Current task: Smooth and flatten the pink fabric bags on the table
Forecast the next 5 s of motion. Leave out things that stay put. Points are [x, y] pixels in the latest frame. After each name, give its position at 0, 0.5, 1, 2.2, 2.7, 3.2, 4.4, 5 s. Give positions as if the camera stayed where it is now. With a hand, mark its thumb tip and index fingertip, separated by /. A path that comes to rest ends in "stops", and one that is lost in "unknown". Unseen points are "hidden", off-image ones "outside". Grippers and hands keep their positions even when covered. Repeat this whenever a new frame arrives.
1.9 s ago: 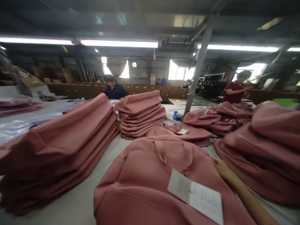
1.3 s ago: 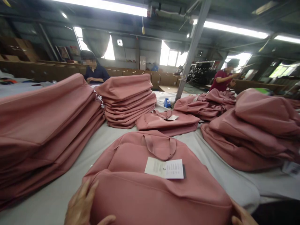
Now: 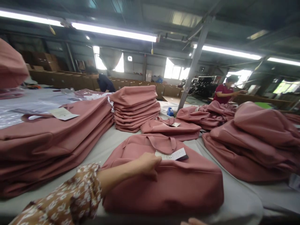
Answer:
pink fabric bag with handles and tag: [164, 175] [165, 169] [167, 170] [157, 173] [151, 169] [146, 175] [142, 179] [146, 173]
left hand: [159, 182]/[158, 166] [147, 188]/[154, 175] [121, 175]/[127, 168] unknown
right hand: [184, 190]/[181, 175] [165, 219]/[153, 196] [164, 212]/[155, 193] [129, 206]/[127, 186] [192, 195]/[186, 175] [209, 191]/[208, 199] outside/[200, 207] [213, 212]/[200, 198]

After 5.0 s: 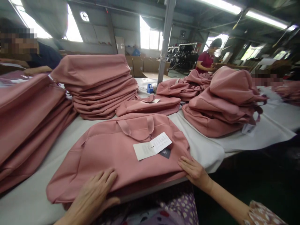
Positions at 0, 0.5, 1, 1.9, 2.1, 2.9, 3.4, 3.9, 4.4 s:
pink fabric bag with handles and tag: [124, 159] [116, 159] [116, 157] [123, 160] [122, 160] [113, 157] [123, 157] [130, 159] [139, 159]
left hand: [111, 196]/[120, 178] [137, 181]/[147, 165] [137, 186]/[146, 173] [142, 158]/[151, 147] [147, 153]/[151, 144] [149, 177]/[157, 167] [143, 183]/[145, 168] [102, 209]/[109, 182] [91, 194]/[94, 165]
right hand: [189, 172]/[178, 165] [199, 134]/[193, 126] [176, 163]/[171, 150] [171, 142]/[171, 142] [174, 160]/[172, 151] unknown

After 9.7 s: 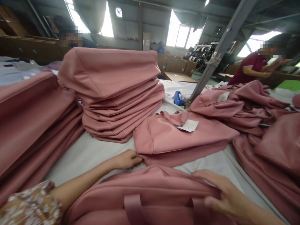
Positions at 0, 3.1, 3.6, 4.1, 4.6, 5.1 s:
pink fabric bag with handles and tag: [150, 203] [161, 190] [163, 192] [162, 197] [160, 200] outside
left hand: [145, 165]/[136, 173] [144, 201]/[141, 201] [135, 169]/[136, 168] [128, 168]/[125, 176] [126, 162]/[123, 172] [128, 168]/[130, 163]

